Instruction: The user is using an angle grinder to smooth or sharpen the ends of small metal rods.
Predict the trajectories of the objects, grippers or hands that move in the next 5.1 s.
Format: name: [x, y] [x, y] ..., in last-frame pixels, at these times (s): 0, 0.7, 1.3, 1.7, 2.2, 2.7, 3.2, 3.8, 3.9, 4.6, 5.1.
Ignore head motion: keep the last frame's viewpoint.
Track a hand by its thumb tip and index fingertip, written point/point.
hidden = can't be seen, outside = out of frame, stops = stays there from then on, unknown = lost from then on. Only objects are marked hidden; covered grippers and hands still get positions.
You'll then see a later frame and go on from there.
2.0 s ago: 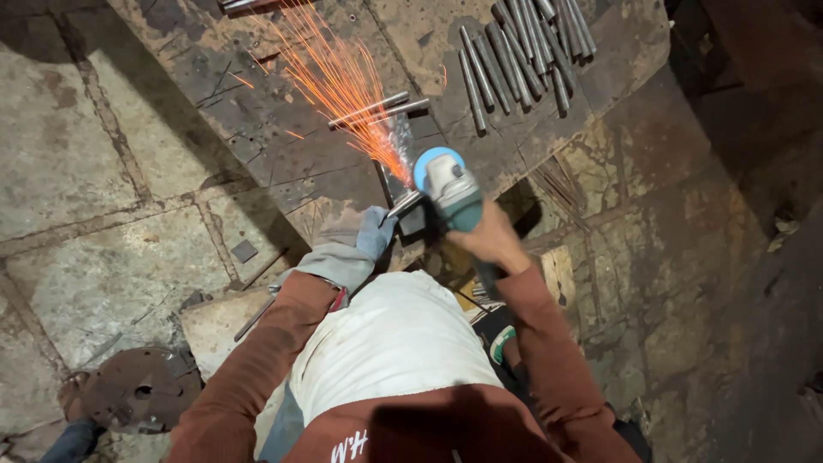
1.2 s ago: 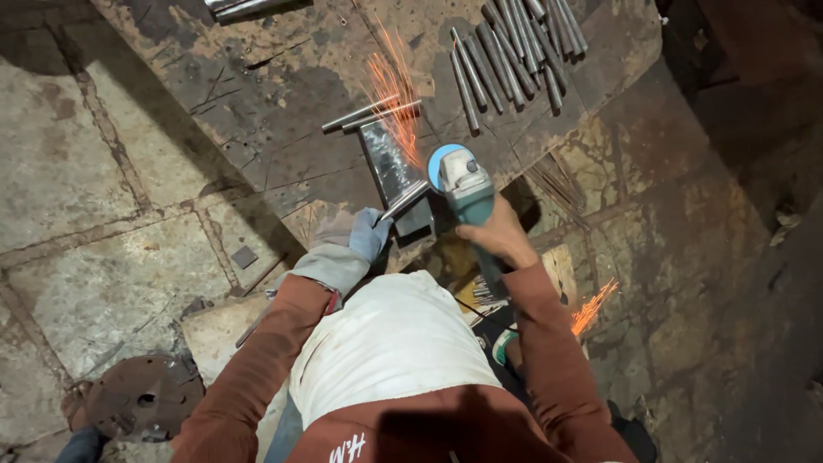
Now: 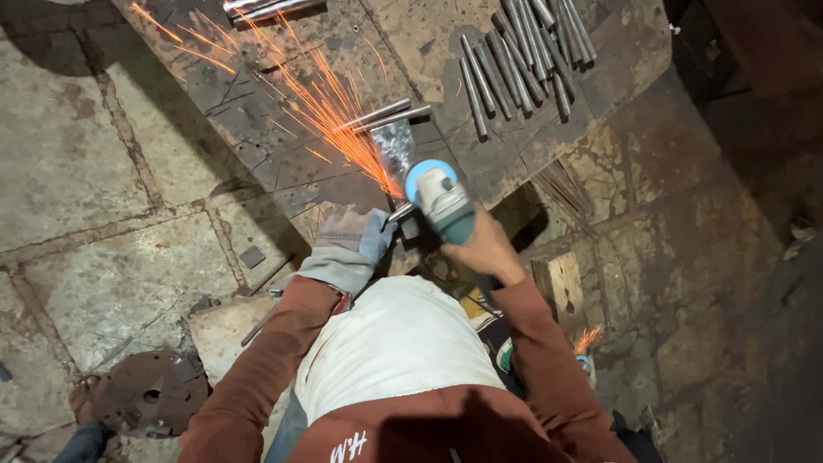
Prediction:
teal angle grinder with blue disc: [450, 213] [460, 212] [483, 224] [464, 252] [464, 242] [465, 235] [463, 231] [456, 234] [462, 231] [455, 239] [478, 216]
left hand: [392, 227]/[378, 229] [394, 223]/[394, 233] [392, 234]/[391, 238] [390, 234]/[376, 236] [389, 232]/[379, 233] [390, 231]/[385, 244] [389, 224]/[390, 236] [393, 228]/[387, 230] [393, 233]/[380, 234] [392, 229]/[393, 244] [385, 222]/[385, 232]
right hand: [444, 247]/[462, 209] [452, 246]/[469, 205] [471, 260]/[483, 229] [454, 289]/[458, 255] [455, 277]/[458, 252] [455, 271]/[458, 248] [452, 266]/[457, 241] [451, 273]/[453, 241] [453, 266]/[458, 236] [450, 277]/[450, 245] [469, 253]/[474, 221]

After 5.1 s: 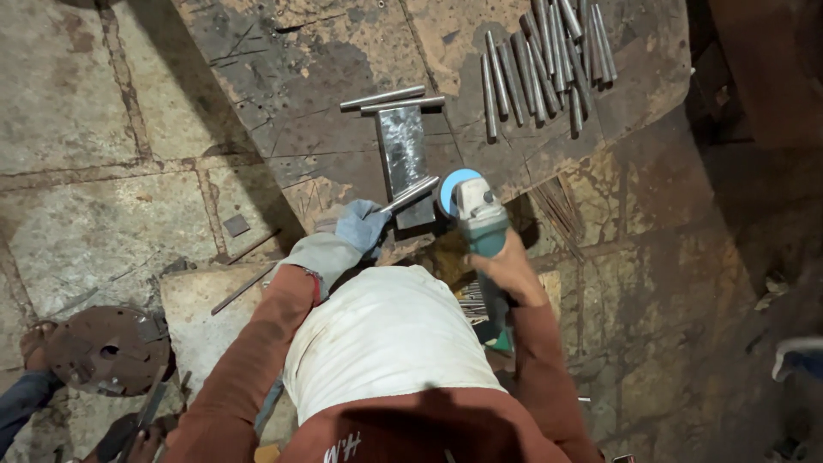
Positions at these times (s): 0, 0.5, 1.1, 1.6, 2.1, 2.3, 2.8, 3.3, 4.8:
teal angle grinder with blue disc: [484, 224] [462, 214] [463, 204] [479, 199] [467, 209] [478, 200] [474, 193] [495, 216] [457, 203]
right hand: [469, 259]/[478, 228] [454, 252]/[460, 220] [454, 245]/[462, 210] [466, 233]/[473, 209] [458, 247]/[461, 222] [466, 234]/[474, 203] [463, 230]/[473, 196] [476, 249]/[485, 231] [450, 236]/[470, 188]

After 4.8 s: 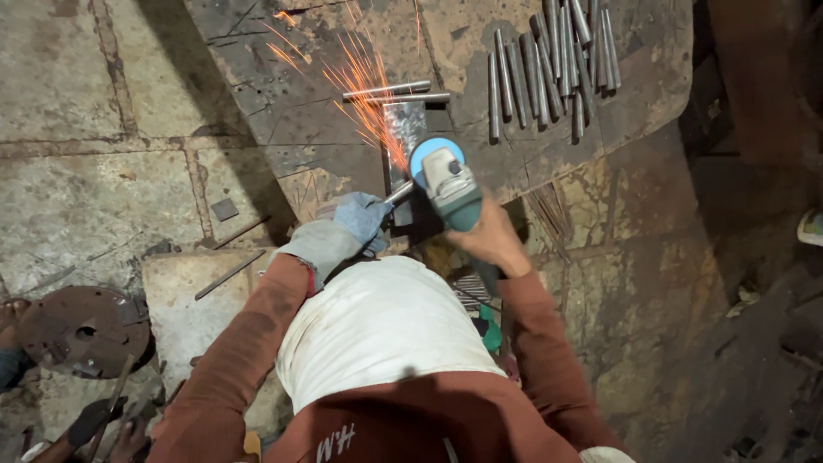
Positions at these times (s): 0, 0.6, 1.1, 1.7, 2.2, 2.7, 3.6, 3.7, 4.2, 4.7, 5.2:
teal angle grinder with blue disc: [457, 199] [454, 196] [466, 184] [474, 184] [456, 206] [443, 213] [469, 198] [461, 204] [478, 188] [463, 198] [441, 212]
small shiny metal rod: [400, 193] [401, 193] [406, 190] [411, 189] [403, 198] [390, 200] [409, 193] [406, 194] [414, 188] [408, 196] [389, 206]
right hand: [448, 232]/[471, 185] [445, 231]/[468, 191] [455, 217]/[477, 177] [463, 216]/[482, 180] [450, 241]/[471, 200] [439, 246]/[450, 200] [458, 230]/[480, 194] [451, 235]/[472, 192] [464, 220]/[483, 183] [453, 231]/[474, 179] [438, 246]/[464, 195]

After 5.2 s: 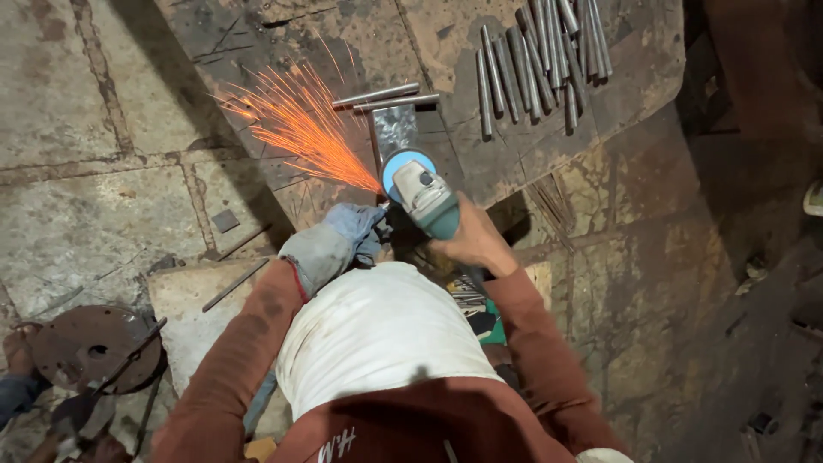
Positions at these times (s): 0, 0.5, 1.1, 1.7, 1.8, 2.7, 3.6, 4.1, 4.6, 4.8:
teal angle grinder with blue disc: [435, 210] [487, 210] [456, 235] [448, 240] [453, 233] [458, 233] [452, 241] [457, 230] [461, 228] [452, 235]
small shiny metal rod: [385, 206] [407, 194] [401, 192] [401, 195] [399, 195] [401, 198] [404, 197] [398, 199] [400, 193] [404, 191]
right hand: [434, 243]/[457, 191] [468, 243]/[477, 212] [441, 269]/[447, 237] [437, 275]/[443, 240] [441, 270]/[447, 241] [445, 266]/[449, 236] [444, 278]/[444, 247] [445, 266]/[448, 236] [446, 264]/[450, 240] [443, 272]/[445, 239]

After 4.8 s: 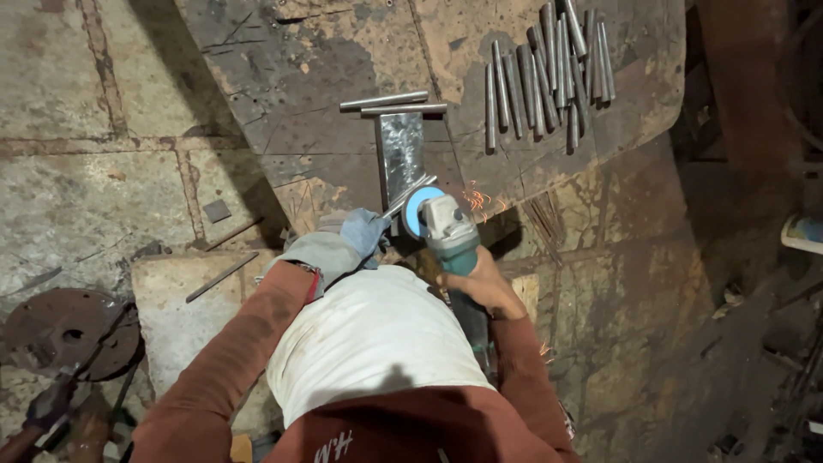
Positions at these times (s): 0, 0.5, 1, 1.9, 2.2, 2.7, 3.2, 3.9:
teal angle grinder with blue disc: [453, 244] [456, 238] [464, 238] [479, 215] [448, 215] [458, 201] [454, 202] [502, 196]
right hand: [441, 281]/[445, 249] [445, 275]/[454, 248] [449, 273]/[454, 249] [463, 246]/[471, 217] [442, 249]/[454, 205] [450, 234]/[462, 197] [444, 236]/[461, 193] [480, 225]/[493, 201]

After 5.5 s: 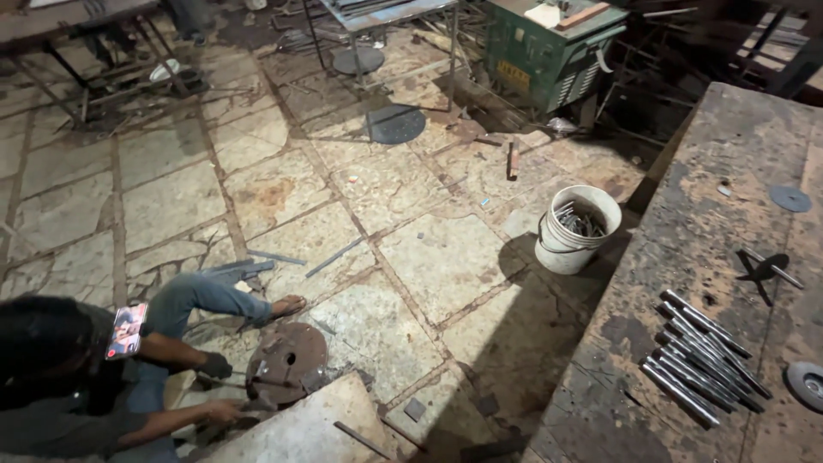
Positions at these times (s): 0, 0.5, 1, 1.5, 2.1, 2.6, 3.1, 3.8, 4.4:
small shiny metal rod: hidden hidden outside [554, 416] [571, 462] outside outside outside outside

